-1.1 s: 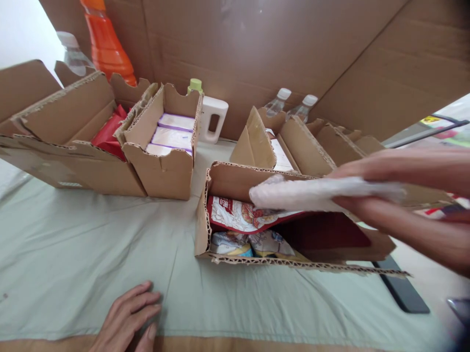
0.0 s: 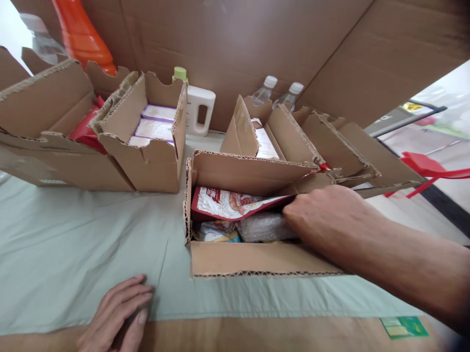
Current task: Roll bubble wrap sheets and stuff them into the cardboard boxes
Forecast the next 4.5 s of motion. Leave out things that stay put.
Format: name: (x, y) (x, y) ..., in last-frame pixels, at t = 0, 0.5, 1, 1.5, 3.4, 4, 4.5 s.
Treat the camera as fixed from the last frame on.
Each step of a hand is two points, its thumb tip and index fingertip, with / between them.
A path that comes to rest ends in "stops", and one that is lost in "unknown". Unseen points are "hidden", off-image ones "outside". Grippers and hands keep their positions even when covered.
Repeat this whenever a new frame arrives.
folded bubble wrap sheet: (268, 227) (278, 214) (278, 214) (278, 214) (244, 247) (210, 225) (197, 185)
cardboard box with dark red pouch: (257, 215) (257, 215) (257, 215) (266, 223) (253, 246) (228, 220) (217, 185)
left hand: (137, 308)/(151, 296) (138, 305)/(152, 297) (141, 308)/(154, 291) (200, 258)/(189, 216) (183, 212)/(177, 182) (180, 223)/(186, 188) unknown

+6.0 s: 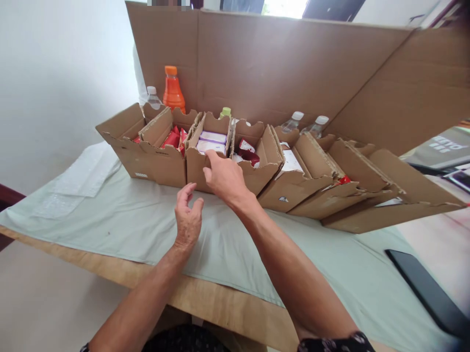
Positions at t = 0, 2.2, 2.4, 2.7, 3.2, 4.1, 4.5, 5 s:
cardboard box with purple and white packs: (209, 152) (280, 204) stops
clear bubble wrap sheet: (84, 170) (82, 177) (142, 240) (209, 283) (242, 280) (237, 279) outside (249, 301)
left hand: (199, 199)/(196, 186) (83, 196)/(86, 200) (163, 248)/(164, 254) (246, 319)/(248, 289) (203, 293)/(210, 281) (212, 298)/(213, 275) (198, 286)/(204, 290) (201, 257)/(202, 244)

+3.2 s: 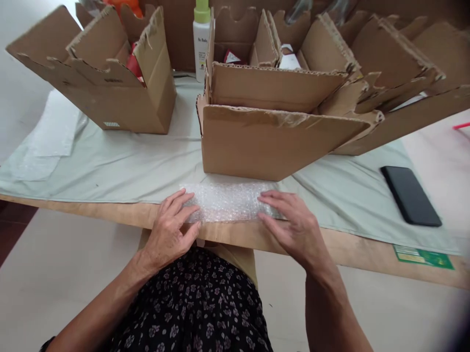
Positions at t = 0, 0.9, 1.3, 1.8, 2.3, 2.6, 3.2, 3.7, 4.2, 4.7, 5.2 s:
clear bubble wrap sheet: (229, 202) (225, 204) (249, 246) (237, 218) (238, 219) (234, 220) (235, 215) (233, 212) (243, 229) (244, 221) (213, 219)
left hand: (196, 218)/(201, 209) (204, 221)/(204, 205) (186, 211)/(192, 214) (191, 192)/(191, 182) (221, 238)/(226, 210) (194, 270)/(213, 234) (194, 215)/(192, 221) (192, 211)/(192, 196) (187, 213)/(188, 205) (192, 208)/(194, 185) (168, 184)/(177, 161)
right hand: (260, 210)/(255, 197) (260, 206)/(253, 209) (314, 220)/(311, 216) (286, 184)/(281, 177) (253, 228)/(254, 205) (275, 259)/(272, 235) (272, 219)/(273, 202) (263, 207)/(267, 199) (272, 236)/(280, 236) (273, 227)/(280, 205) (243, 244)/(239, 218)

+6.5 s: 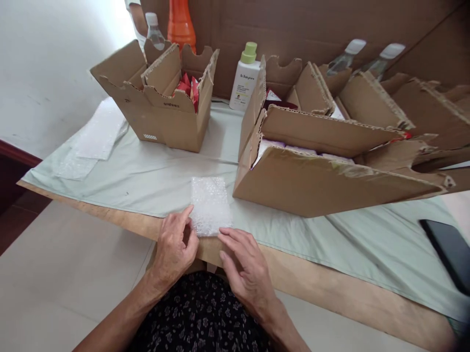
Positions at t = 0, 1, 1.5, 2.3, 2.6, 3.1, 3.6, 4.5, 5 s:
clear bubble wrap sheet: (210, 206) (212, 215) (210, 214) (228, 237) (230, 239) (254, 244) (375, 137) (314, 157) (356, 162)
left hand: (190, 227)/(195, 207) (198, 218)/(201, 209) (197, 216)/(198, 208) (200, 236)/(202, 224) (199, 227)/(194, 229) (211, 244)/(222, 232) (291, 130)/(286, 151) (261, 149)/(271, 147) (267, 139)/(270, 120)
right hand: (225, 251)/(214, 238) (227, 233)/(218, 226) (218, 231)/(209, 224) (280, 260)/(275, 248) (244, 255)/(264, 227) (294, 263)/(282, 246) (433, 155)/(407, 158) (351, 150)/(372, 156) outside/(455, 201)

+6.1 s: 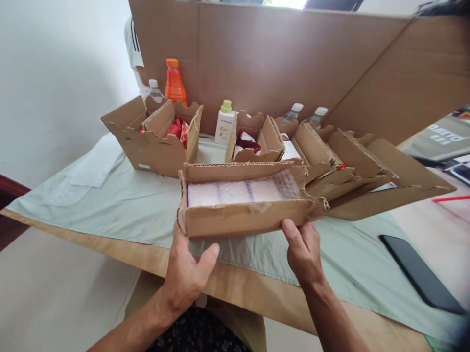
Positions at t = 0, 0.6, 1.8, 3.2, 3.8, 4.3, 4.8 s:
cardboard box with purple and white packs: (246, 200) (185, 185) (211, 143) (213, 133) stops
clear bubble wrap sheet: (242, 191) (182, 177) (215, 131) stops
cardboard box with bright red snack bags: (173, 137) (173, 137) (173, 137) (143, 176) (223, 209) (264, 190) (256, 191)
clear bubble wrap sheet: (65, 193) (65, 193) (65, 193) (65, 193) (65, 193) (65, 193) (78, 186)
left hand: (214, 238)/(190, 203) (191, 250)/(154, 218) (217, 196)/(211, 167) (124, 216)/(106, 202) (178, 233)/(167, 209) (177, 212)/(179, 197) (97, 178)/(100, 177)
right hand: (281, 215)/(271, 204) (221, 179)/(231, 159) (233, 182)/(225, 184) (173, 204)/(166, 209) (249, 252)/(251, 237) (260, 233)/(265, 233) (262, 231)/(267, 232)

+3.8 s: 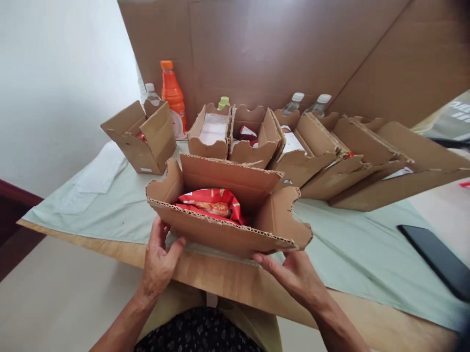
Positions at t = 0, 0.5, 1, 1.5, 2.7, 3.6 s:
cardboard box with bright red snack bags: (224, 207) (266, 185) (258, 187) stops
clear bubble wrap sheet: (75, 199) (75, 199) (85, 193) (192, 238) (235, 271) (248, 301)
left hand: (182, 234)/(170, 210) (180, 213)/(182, 198) (102, 184)/(105, 183) (216, 241)/(218, 232) (200, 277)/(200, 256) (204, 262)/(200, 266)
right hand: (254, 250)/(256, 234) (266, 230)/(272, 229) (268, 228)/(274, 228) (277, 233)/(284, 215) (279, 280)/(266, 281) (289, 273)/(279, 270)

